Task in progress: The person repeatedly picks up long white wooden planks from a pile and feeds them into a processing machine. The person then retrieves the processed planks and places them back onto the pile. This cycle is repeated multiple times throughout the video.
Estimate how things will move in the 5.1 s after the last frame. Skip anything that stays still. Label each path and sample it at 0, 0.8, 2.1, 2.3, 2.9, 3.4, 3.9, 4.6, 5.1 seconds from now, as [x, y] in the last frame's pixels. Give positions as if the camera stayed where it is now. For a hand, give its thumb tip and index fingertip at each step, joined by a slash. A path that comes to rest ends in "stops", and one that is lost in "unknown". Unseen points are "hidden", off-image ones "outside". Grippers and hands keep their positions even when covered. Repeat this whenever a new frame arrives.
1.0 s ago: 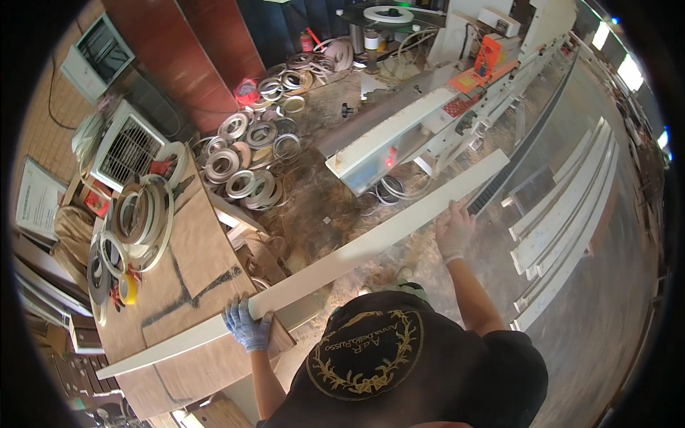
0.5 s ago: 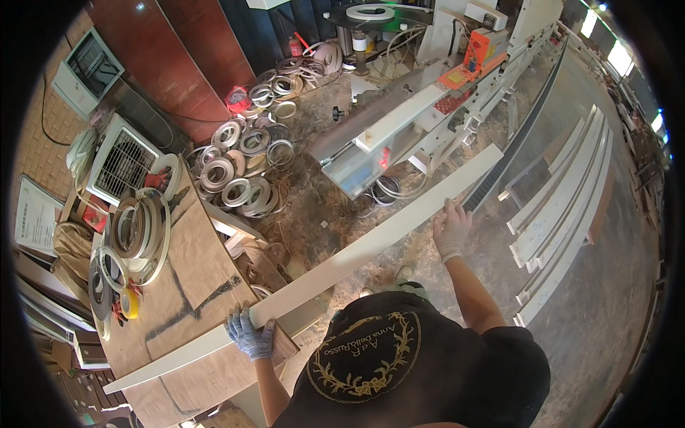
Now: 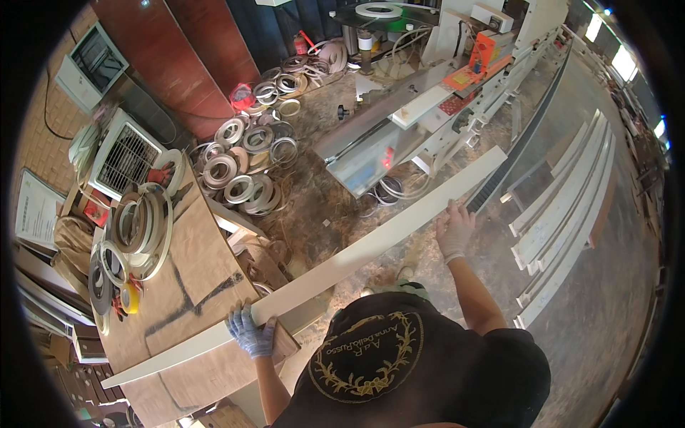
long white wooden plank: [330, 273] [326, 275] [309, 201] [319, 190] [315, 190] [317, 185] [305, 198] [298, 204] [297, 204]
left hand: [276, 317]/[249, 302] [275, 318]/[249, 301] [277, 243]/[256, 227] [282, 240]/[261, 223] [285, 234]/[261, 220] [296, 223]/[272, 207] [295, 221]/[274, 207] [276, 238]/[257, 224] [276, 236]/[257, 224]
right hand: [443, 219]/[453, 201] [442, 220]/[453, 199] [364, 180]/[378, 159] [360, 169]/[379, 151] [356, 163]/[376, 143] [366, 152]/[385, 134] stops

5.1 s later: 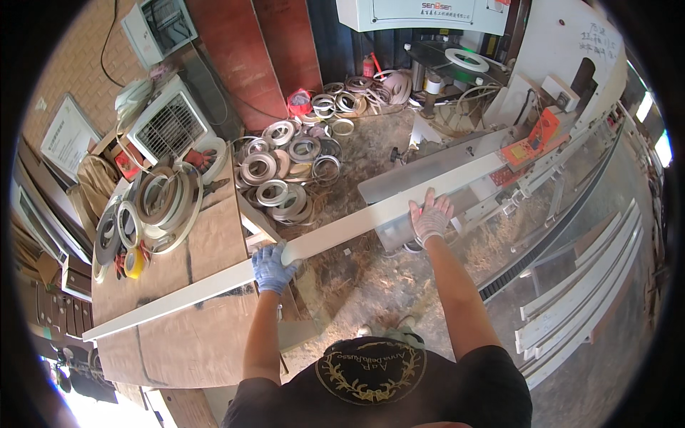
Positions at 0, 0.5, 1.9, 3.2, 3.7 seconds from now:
long white wooden plank: [326, 236] [328, 235] [362, 220] [411, 184] [411, 184]
left hand: [298, 261]/[283, 244] [297, 261]/[282, 243] [290, 265]/[280, 244] [473, 391]/[486, 377] [504, 387]/[512, 371]
right hand: [412, 204]/[434, 189] [412, 204]/[434, 189] [406, 206]/[430, 190] [465, 425]/[474, 419] outside

